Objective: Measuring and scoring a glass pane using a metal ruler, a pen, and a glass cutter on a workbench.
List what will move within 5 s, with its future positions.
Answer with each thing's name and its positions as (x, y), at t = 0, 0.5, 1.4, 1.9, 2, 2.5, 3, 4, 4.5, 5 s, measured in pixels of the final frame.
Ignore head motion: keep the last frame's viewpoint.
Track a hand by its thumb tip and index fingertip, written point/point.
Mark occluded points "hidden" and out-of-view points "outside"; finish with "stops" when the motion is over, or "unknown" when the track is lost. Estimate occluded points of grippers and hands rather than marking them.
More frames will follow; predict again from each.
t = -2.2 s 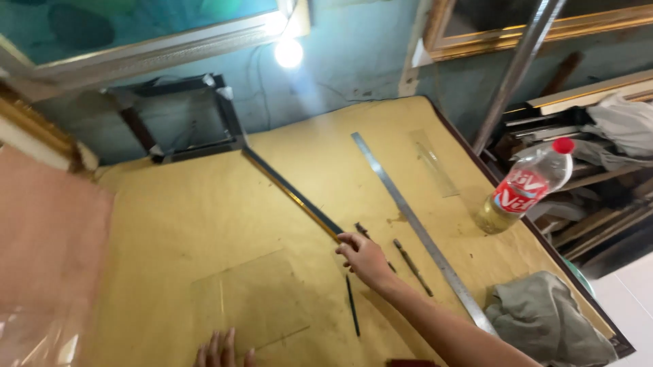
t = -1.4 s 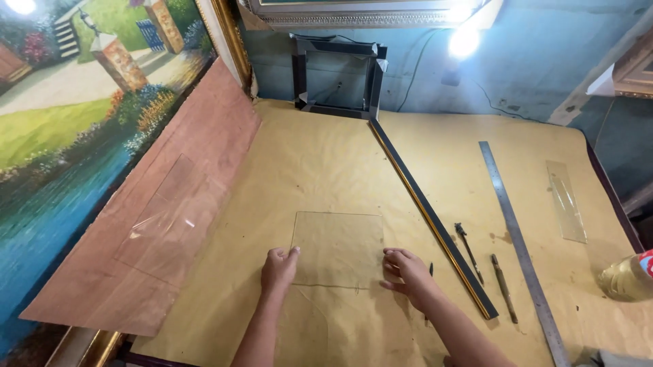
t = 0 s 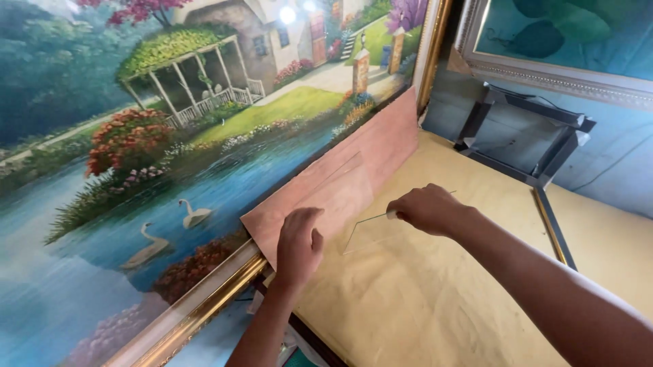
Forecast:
clear rectangular glass pane: (398, 230) (389, 222) (396, 219) (379, 200) (367, 196) (334, 198) stops
clear rectangular glass pane: (335, 194) (336, 192) (334, 205) (283, 244) (274, 258) (297, 286) (374, 276) (469, 294) (479, 287) (479, 287)
left hand: (313, 233)/(322, 212) (326, 199)/(317, 181) (317, 199)/(319, 194) (244, 258)/(256, 257) (232, 276)/(246, 266) (242, 310)/(257, 305) (327, 285)/(333, 281) (499, 352)/(502, 318) stops
right hand: (400, 213)/(405, 219) (387, 206)/(382, 209) (397, 202)/(388, 205) (373, 179)/(369, 189) (365, 178)/(359, 188) (336, 177)/(326, 181) (419, 194)/(408, 204) (540, 319)/(531, 311) (623, 344)/(635, 345) outside

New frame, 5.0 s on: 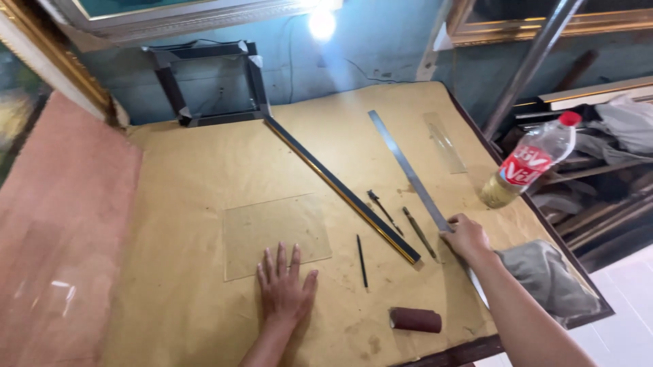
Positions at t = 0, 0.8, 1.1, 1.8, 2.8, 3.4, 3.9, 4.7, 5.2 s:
long metal ruler: (433, 209) (418, 215) (393, 237) (402, 243) (407, 240) (406, 230) (403, 230) (396, 231) (392, 229)
thin black pen: (362, 262) (362, 262) (362, 262) (362, 262) (362, 262) (362, 262) (357, 269) (335, 218) (337, 224)
left hand: (315, 272)/(297, 246) (276, 272)/(263, 258) (259, 284)/(241, 267) (249, 260)/(216, 272) stops
right hand: (441, 233)/(450, 223) (388, 212)/(403, 222) (385, 240)/(400, 242) (397, 243)/(411, 241) (353, 255)/(344, 238) (354, 247)/(345, 236) (363, 265)/(360, 263) (331, 224)/(322, 216) (325, 227)/(321, 228)

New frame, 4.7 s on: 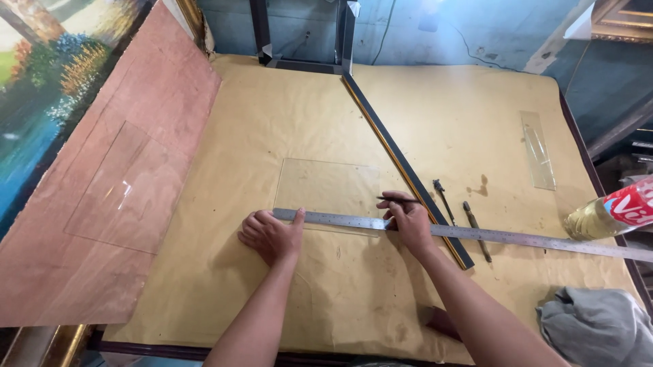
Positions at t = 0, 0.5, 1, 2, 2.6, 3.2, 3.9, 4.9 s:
clear rectangular glass pane: (330, 195) (330, 195) (330, 195) (330, 195) (330, 195) (330, 195) (329, 197) (302, 246)
long metal ruler: (464, 233) (460, 231) (459, 231) (458, 231) (459, 230) (460, 231) (474, 216) (455, 233)
thin black pen: (399, 200) (398, 206) (396, 209) (395, 208) (396, 209) (425, 205) (438, 214) (423, 233)
left hand: (299, 215)/(268, 216) (299, 215)/(269, 216) (299, 215)/(269, 215) (299, 214)/(269, 216) (300, 214)/(270, 215) (299, 215)/(270, 216) (333, 211)/(317, 196) (311, 258)/(280, 228)
right hand: (392, 204)/(385, 194) (384, 206)/(379, 205) (380, 215)/(377, 211) (380, 215)/(378, 211) (380, 216)/(377, 212) (416, 203)/(405, 198) (424, 210)/(421, 199) (408, 231)/(405, 225)

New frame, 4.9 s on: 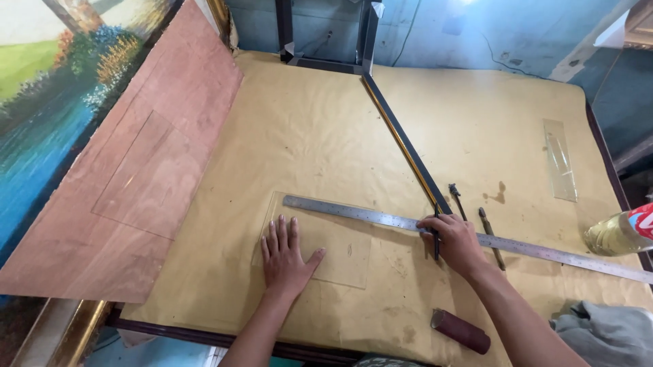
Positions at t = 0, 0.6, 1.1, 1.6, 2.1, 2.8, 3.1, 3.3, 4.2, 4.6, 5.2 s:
long metal ruler: (469, 236) (455, 236) (451, 234) (451, 233) (453, 234) (455, 233) (455, 234) (456, 235) (465, 236) (485, 210) (548, 223)
thin black pen: (437, 234) (422, 232) (422, 230) (388, 205) (389, 201) (388, 203) (388, 204) (388, 203) (442, 236) (474, 207) (553, 251)
left hand: (323, 252)/(294, 221) (297, 204)/(266, 203) (296, 205)/(268, 204) (296, 205)/(269, 203) (295, 205)/(270, 203) (296, 206)/(270, 203) (296, 206)/(269, 203) (296, 206)/(270, 204) (295, 203)/(271, 200) (296, 201)/(272, 198) (396, 236)/(377, 220)
right hand: (421, 232)/(419, 226) (407, 235)/(404, 226) (406, 229)/(403, 221) (373, 201)/(369, 195) (373, 201)/(370, 206) (373, 202)/(370, 207) (373, 204)/(369, 207) (374, 203)/(370, 207) (428, 238)/(427, 223) (455, 209)/(458, 193) (536, 243)/(555, 229)

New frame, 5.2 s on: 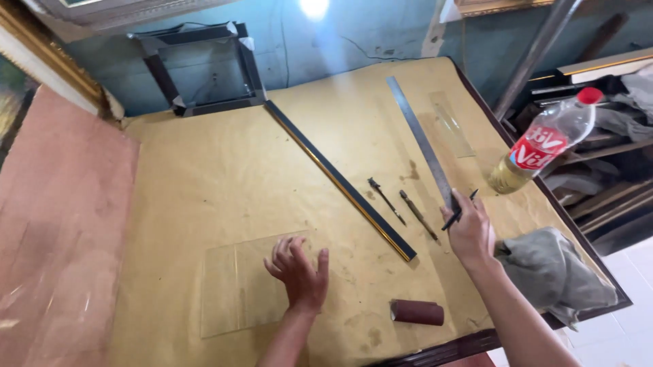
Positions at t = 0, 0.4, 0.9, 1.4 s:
thin black pen: (459, 210) (451, 208) (441, 200) hidden
left hand: (323, 251)/(303, 242) (387, 239)/(372, 226) (392, 239)/(376, 226) (297, 270)/(283, 248)
right hand: (443, 209)/(455, 190) (438, 208)/(449, 189) (442, 200)/(434, 186) (412, 211)/(408, 205)

